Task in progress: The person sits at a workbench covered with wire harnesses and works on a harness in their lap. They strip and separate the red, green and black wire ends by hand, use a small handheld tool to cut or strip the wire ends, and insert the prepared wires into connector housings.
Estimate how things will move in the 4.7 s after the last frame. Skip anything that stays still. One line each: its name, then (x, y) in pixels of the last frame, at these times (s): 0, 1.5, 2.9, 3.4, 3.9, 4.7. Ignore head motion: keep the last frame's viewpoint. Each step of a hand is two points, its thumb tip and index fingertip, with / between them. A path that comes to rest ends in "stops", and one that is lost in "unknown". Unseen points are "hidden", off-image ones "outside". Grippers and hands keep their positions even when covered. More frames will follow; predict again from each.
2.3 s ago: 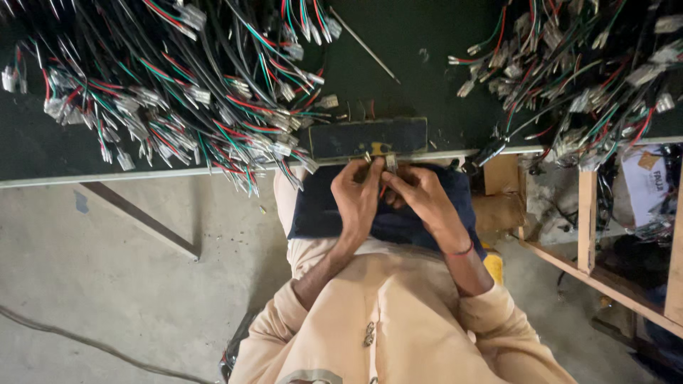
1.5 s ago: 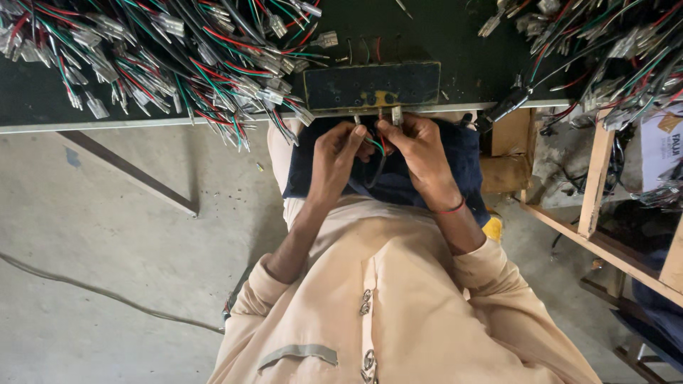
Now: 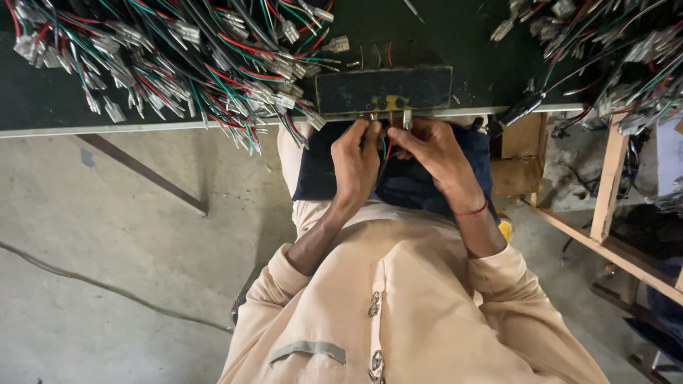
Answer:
black wire harness with cylindrical switch: (383, 165) (377, 169) (372, 164) (355, 155) stops
small metal key-like tool: hidden hidden hidden (460, 159) (448, 177) (590, 162)
left hand: (375, 125)/(373, 132) (363, 126)/(359, 134) (442, 200)/(445, 174) (421, 187)/(427, 169) (417, 184)/(409, 176) (431, 162)/(409, 171)
right hand: (395, 132)/(390, 133) (383, 131)/(377, 129) (461, 195)/(463, 169) (460, 194)/(460, 173) (447, 188)/(453, 173) (558, 179)/(555, 164)

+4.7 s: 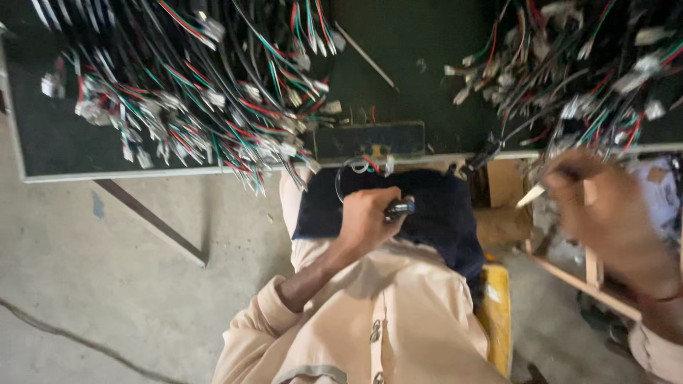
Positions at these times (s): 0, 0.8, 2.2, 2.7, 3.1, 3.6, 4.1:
black wire harness with cylindrical switch: (344, 195) (348, 180) hidden hidden hidden hidden hidden
black wire harness with cylindrical switch: hidden hidden hidden hidden hidden (439, 204) (375, 197)
small metal key-like tool: (536, 192) (421, 200) hidden hidden hidden hidden hidden
right hand: (515, 208)/(509, 195) (428, 202)/(428, 192) (344, 223)/(333, 198) unknown

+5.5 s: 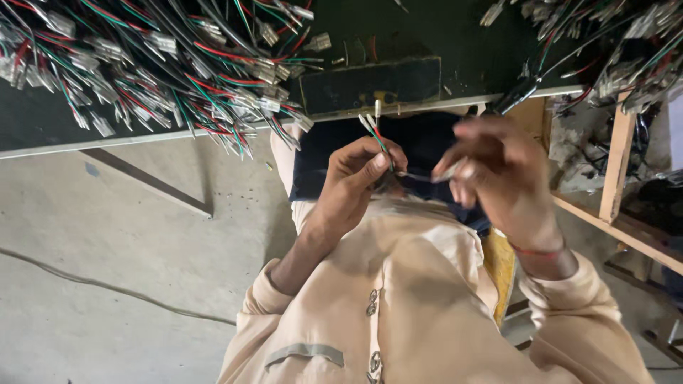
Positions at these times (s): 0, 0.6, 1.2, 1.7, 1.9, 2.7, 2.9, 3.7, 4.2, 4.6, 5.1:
black wire harness with cylindrical switch: (387, 162) (399, 174) (389, 172) (383, 174) (391, 180) (379, 169) (377, 169) (385, 163) (387, 170) (379, 172) (383, 177)
left hand: (384, 157)/(391, 159) (397, 176)/(395, 164) (385, 162)/(383, 145) (391, 167)/(395, 158) (386, 167)/(397, 157) (372, 154)/(379, 152) (360, 152)/(367, 150) (392, 168)/(388, 153) (393, 176)/(393, 177) (371, 151)/(376, 149) (374, 142)/(382, 147)
right hand: (461, 168)/(444, 146) (411, 155)/(407, 152) (419, 146)/(420, 153) (403, 152)/(398, 153) (414, 146)/(411, 148) (400, 145)/(401, 148) (408, 141)/(413, 155) (400, 147)/(402, 154) (399, 144)/(392, 140) (404, 123)/(397, 124) (399, 115)/(393, 124)

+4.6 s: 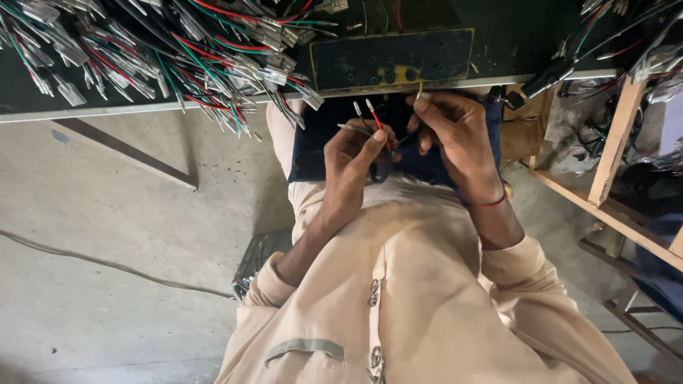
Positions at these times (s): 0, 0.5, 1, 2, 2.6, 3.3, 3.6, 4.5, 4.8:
black wire harness with cylindrical switch: (388, 155) (392, 160) (396, 151) (398, 146) (394, 149) (391, 143) (389, 140) (384, 140) (380, 143)
left hand: (382, 131)/(386, 129) (385, 122)/(392, 127) (395, 108)/(397, 111) (394, 99)/(395, 102) (379, 105)/(384, 111) (379, 100)/(379, 120) (379, 99)/(377, 118) (367, 108)/(377, 107) (368, 108)/(371, 113)
right hand: (419, 102)/(410, 103) (413, 93)/(406, 102) (418, 101)/(408, 100) (405, 111)/(396, 113) (397, 103)/(391, 104) (392, 102)/(388, 107) (391, 101)/(386, 105) (386, 97)/(381, 96) (383, 100)/(379, 106)

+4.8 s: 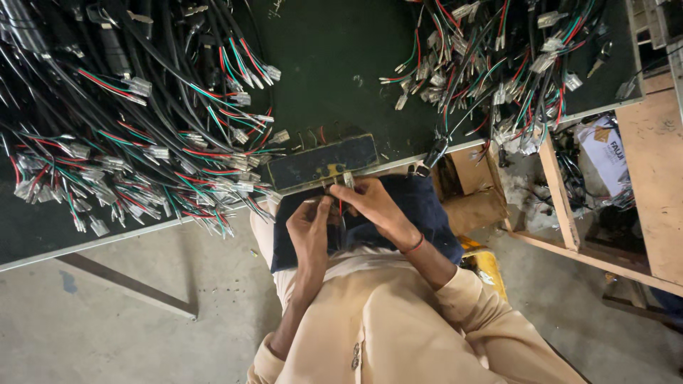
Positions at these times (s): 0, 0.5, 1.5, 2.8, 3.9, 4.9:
black wire harness with cylindrical switch: (341, 224) (337, 222) (347, 226) (325, 225) (322, 230) (323, 225)
left hand: (326, 199)/(331, 203) (316, 203)/(323, 208) (323, 193)/(327, 205) (393, 245)/(398, 203) (398, 244)/(388, 235) (398, 238)/(387, 232)
right hand: (334, 191)/(334, 197) (328, 194)/(331, 190) (334, 192)/(333, 190) (393, 233)/(383, 217) (419, 242)/(408, 225) (403, 238)/(401, 225)

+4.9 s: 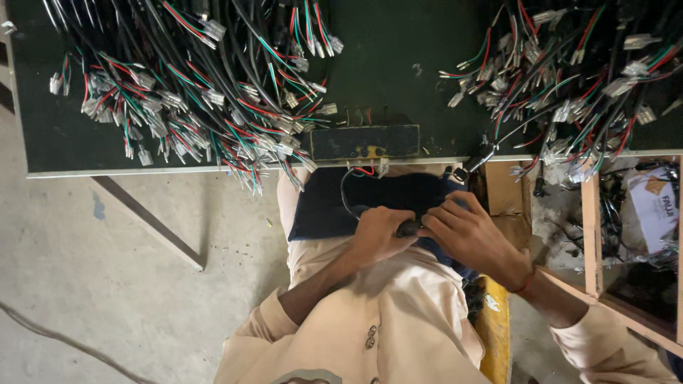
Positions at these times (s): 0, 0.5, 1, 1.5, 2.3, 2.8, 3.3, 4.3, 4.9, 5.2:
left hand: (418, 236)/(408, 228) (415, 249)/(410, 234) (402, 258)/(405, 240) (403, 258)/(406, 242) (401, 255)/(404, 237) (401, 253)/(408, 234) (406, 249)/(404, 235) (401, 249)/(401, 237) (404, 245)/(400, 234) (398, 251)/(408, 230)
right hand: (425, 235)/(426, 221) (414, 187)/(401, 182) (382, 180)/(374, 170) (381, 174)/(377, 173) (376, 174)/(373, 175) (377, 174)/(374, 168) stops

